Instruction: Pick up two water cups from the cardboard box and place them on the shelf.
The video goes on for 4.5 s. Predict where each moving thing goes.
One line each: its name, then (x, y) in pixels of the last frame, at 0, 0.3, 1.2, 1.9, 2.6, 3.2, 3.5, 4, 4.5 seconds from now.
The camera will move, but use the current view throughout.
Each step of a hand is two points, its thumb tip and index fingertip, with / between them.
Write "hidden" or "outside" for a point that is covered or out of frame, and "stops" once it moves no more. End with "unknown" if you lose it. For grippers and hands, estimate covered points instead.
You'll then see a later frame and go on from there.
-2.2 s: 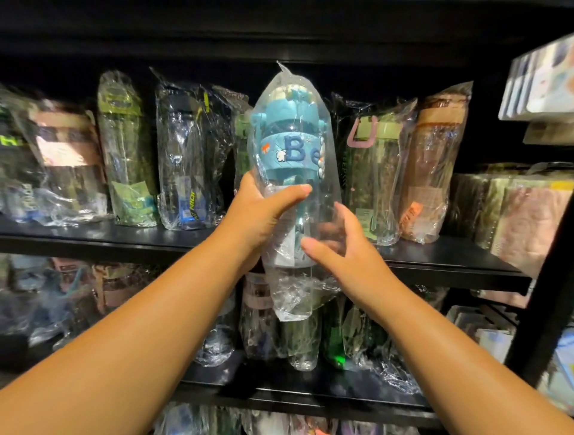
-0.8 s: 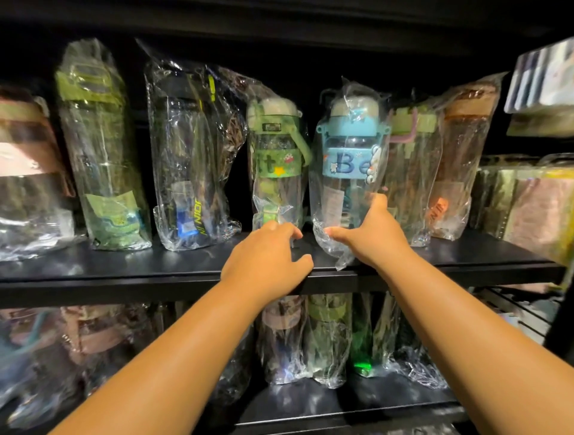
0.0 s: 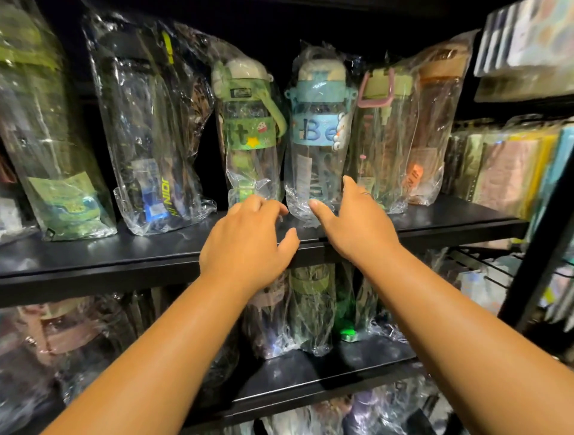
left hand: (295, 226)/(284, 208) (320, 345)/(306, 290) outside outside outside outside outside outside outside
right hand: (312, 203)/(342, 183) (351, 329)/(370, 284) outside outside outside outside outside outside outside

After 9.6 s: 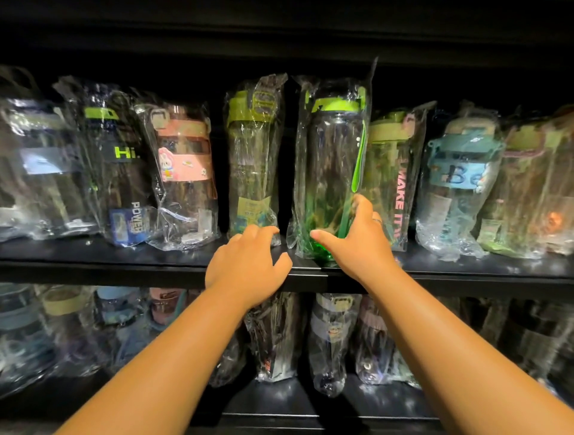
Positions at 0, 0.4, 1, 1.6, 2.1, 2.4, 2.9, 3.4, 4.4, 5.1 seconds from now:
tall black and green water bottle: (332, 172) (318, 171) (316, 185) stops
left hand: (286, 247)/(275, 222) (286, 248)/(274, 221) (290, 260)/(280, 241) outside outside outside outside outside outside outside
right hand: (313, 229)/(353, 195) (297, 224)/(338, 197) (312, 252)/(342, 225) outside outside outside outside outside outside outside

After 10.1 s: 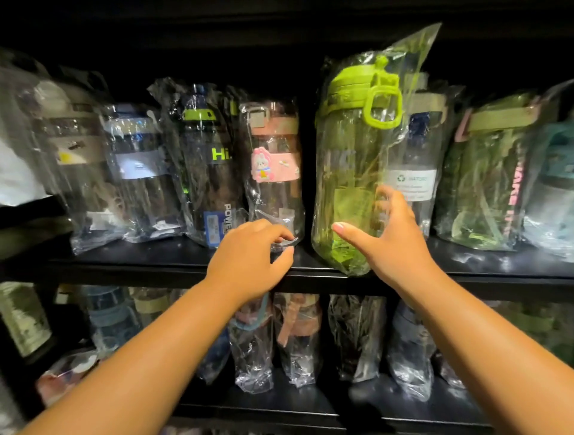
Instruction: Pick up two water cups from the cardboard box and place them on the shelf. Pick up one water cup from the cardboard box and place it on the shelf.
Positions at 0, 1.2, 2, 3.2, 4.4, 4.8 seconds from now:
lime green bottle with loop lid: (356, 166) (329, 166) hidden hidden hidden hidden
left hand: (293, 247)/(293, 240) (290, 248)/(292, 236) outside outside outside outside
right hand: (335, 223)/(377, 180) (322, 213)/(371, 186) outside outside outside outside

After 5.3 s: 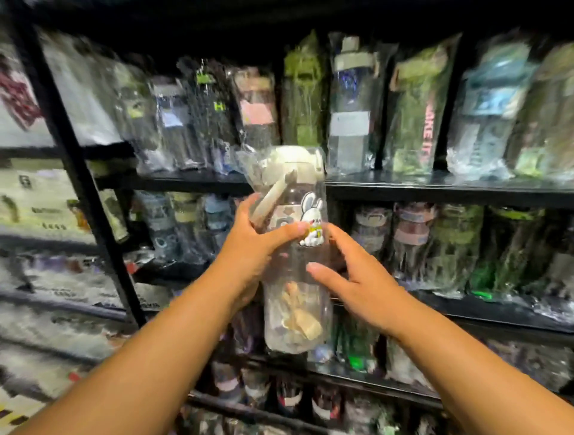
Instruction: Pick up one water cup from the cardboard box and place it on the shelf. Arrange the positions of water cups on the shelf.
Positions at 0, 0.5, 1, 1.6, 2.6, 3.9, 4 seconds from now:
clear rabbit bottle with cream lid: (294, 249) (232, 151) (242, 113) (250, 113) (259, 111) (243, 119) (243, 119)
left hand: (304, 225)/(267, 186) (244, 131)/(207, 103) (253, 101)/(214, 75) (265, 132)/(230, 120) (274, 144)/(246, 141) (152, 148)/(118, 137) (156, 147)/(125, 134)
right hand: (306, 260)/(308, 221) (301, 179)/(308, 168) (305, 175)/(317, 185) (305, 173)/(317, 184) (307, 173)/(317, 184) (167, 158)/(174, 152) (171, 160)/(179, 155)

